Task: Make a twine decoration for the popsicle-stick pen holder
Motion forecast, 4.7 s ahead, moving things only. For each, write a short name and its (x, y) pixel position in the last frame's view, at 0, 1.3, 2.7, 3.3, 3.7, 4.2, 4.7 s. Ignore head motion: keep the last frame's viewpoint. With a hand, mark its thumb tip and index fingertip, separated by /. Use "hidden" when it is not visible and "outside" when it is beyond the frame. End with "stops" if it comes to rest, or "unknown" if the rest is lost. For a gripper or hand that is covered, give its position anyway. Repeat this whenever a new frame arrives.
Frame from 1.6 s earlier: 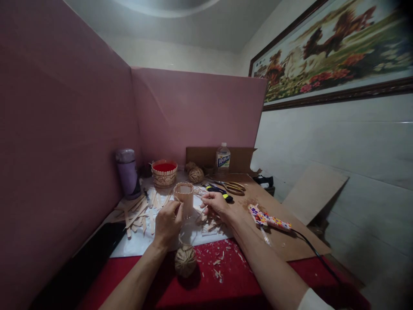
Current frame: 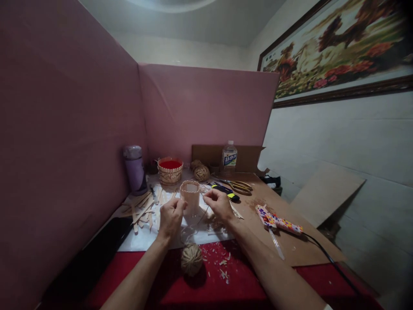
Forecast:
strand of jute twine: (192, 192) (193, 193) (189, 192) (187, 192) (187, 192) (192, 210) (193, 211)
left hand: (184, 199)/(188, 207) (188, 201)/(190, 207) (159, 195)/(160, 196) (154, 196)/(154, 196) (161, 192)/(161, 195) (189, 203)/(187, 208) (183, 207)/(177, 200)
right hand: (205, 197)/(205, 199) (203, 194)/(204, 198) (209, 192)/(211, 194) (209, 194)/(209, 195) (208, 196)/(208, 198) (199, 205)/(197, 205) (200, 206)/(202, 207)

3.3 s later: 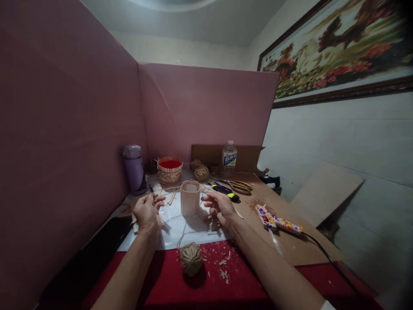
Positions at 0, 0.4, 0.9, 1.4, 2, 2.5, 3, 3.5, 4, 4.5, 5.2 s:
strand of jute twine: (187, 192) (187, 192) (192, 210) (193, 210) (192, 193) (192, 192) (191, 192) (191, 192) (196, 207) (196, 206) (198, 204)
left hand: (154, 195)/(153, 195) (161, 192)/(160, 195) (189, 203)/(187, 208) (183, 206)/(177, 200) (175, 207)/(174, 199) (174, 208)/(173, 199) (166, 202)/(163, 194) (170, 202)/(167, 195) (193, 205)/(186, 202) (195, 206)/(194, 200) (200, 209)/(202, 201)
right hand: (209, 194)/(209, 194) (208, 196)/(208, 197) (199, 204)/(197, 204) (199, 206)/(202, 207) (204, 201)/(205, 199) (204, 198)/(208, 199) (211, 191)/(214, 192) (211, 194)/(213, 194) (200, 202)/(202, 202) stops

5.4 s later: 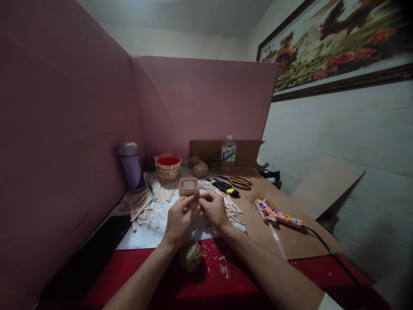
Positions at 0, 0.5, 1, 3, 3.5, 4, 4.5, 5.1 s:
strand of jute twine: (197, 200) (196, 200) (188, 189) (188, 191) (185, 191) (184, 190) (187, 192) (197, 198)
left hand: (198, 204)/(200, 197) (194, 202)/(195, 197) (166, 194)/(163, 192) (153, 189)/(149, 186) (150, 187)/(144, 185) (149, 185)/(143, 184) (151, 189)/(146, 187) (193, 208)/(194, 205)
right hand: (198, 199)/(199, 198) (199, 199)/(200, 198) (209, 191)/(210, 191) unknown

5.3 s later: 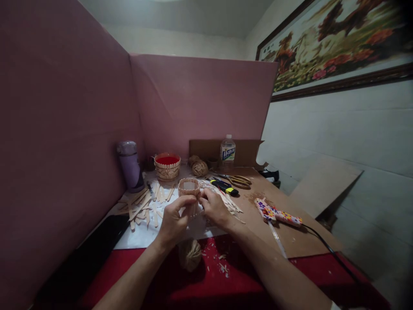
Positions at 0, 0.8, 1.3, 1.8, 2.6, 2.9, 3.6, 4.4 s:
popsicle-stick pen holder: (188, 192) (188, 192) (189, 194) (180, 181) (176, 181) stops
strand of jute twine: (198, 196) (195, 189) (200, 192) (206, 194) (194, 184) (198, 185) (198, 199) (199, 198)
left hand: (192, 206)/(197, 202) (171, 194)/(173, 190) (185, 192)/(186, 191) (181, 173)/(181, 168) (168, 184)/(170, 187) (185, 186)/(189, 185) (199, 200)/(198, 203) (196, 197)/(195, 199)
right hand: (201, 198)/(199, 201) (207, 189)/(207, 192) unknown

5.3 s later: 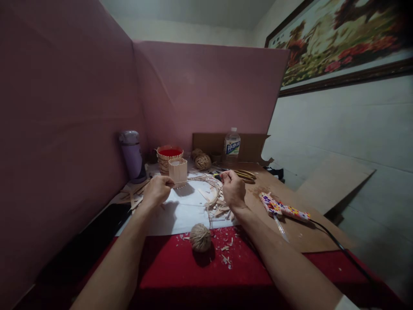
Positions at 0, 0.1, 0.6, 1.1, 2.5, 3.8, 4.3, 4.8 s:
strand of jute twine: (197, 179) (196, 179) (196, 175) (193, 176) (199, 183) stops
left hand: (172, 185)/(174, 185) (170, 184)/(171, 184) (164, 176)/(166, 183) (164, 179)/(161, 188) (201, 184)/(199, 188) (202, 188)/(201, 197) (203, 189)/(200, 198) (201, 188)/(201, 193)
right hand: (225, 173)/(221, 178) (226, 172)/(223, 177) (229, 173)/(225, 177) (225, 172)/(221, 176) (203, 184)/(202, 186) (201, 184)/(198, 184) (201, 185)/(202, 189) (201, 183)/(201, 186)

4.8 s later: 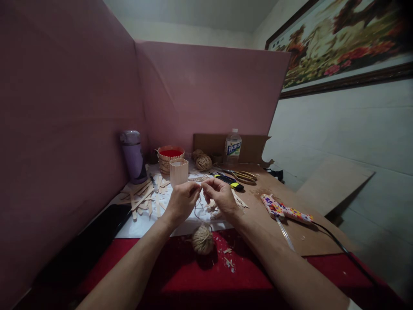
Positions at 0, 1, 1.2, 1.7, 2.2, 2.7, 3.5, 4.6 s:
ball of jute twine: (203, 240) (203, 240) (203, 240) (203, 240) (203, 240) (203, 240) (177, 240) (199, 169)
strand of jute twine: (201, 187) (200, 188) (200, 188) (202, 190) (204, 191) (209, 185) (189, 186) (182, 166)
left hand: (203, 189)/(203, 194) (204, 188)/(201, 197) (203, 191)/(197, 198) (206, 189)/(201, 199) (210, 192)/(207, 200) (206, 190)/(208, 196) (190, 178)/(189, 181) (187, 175)/(188, 176)
right hand: (203, 183)/(203, 187) (202, 188)/(199, 186) (202, 190)/(202, 189) (204, 188)/(207, 191) (204, 185)/(208, 189) (214, 175)/(212, 181) (173, 256)/(173, 232) (195, 186)/(189, 193)

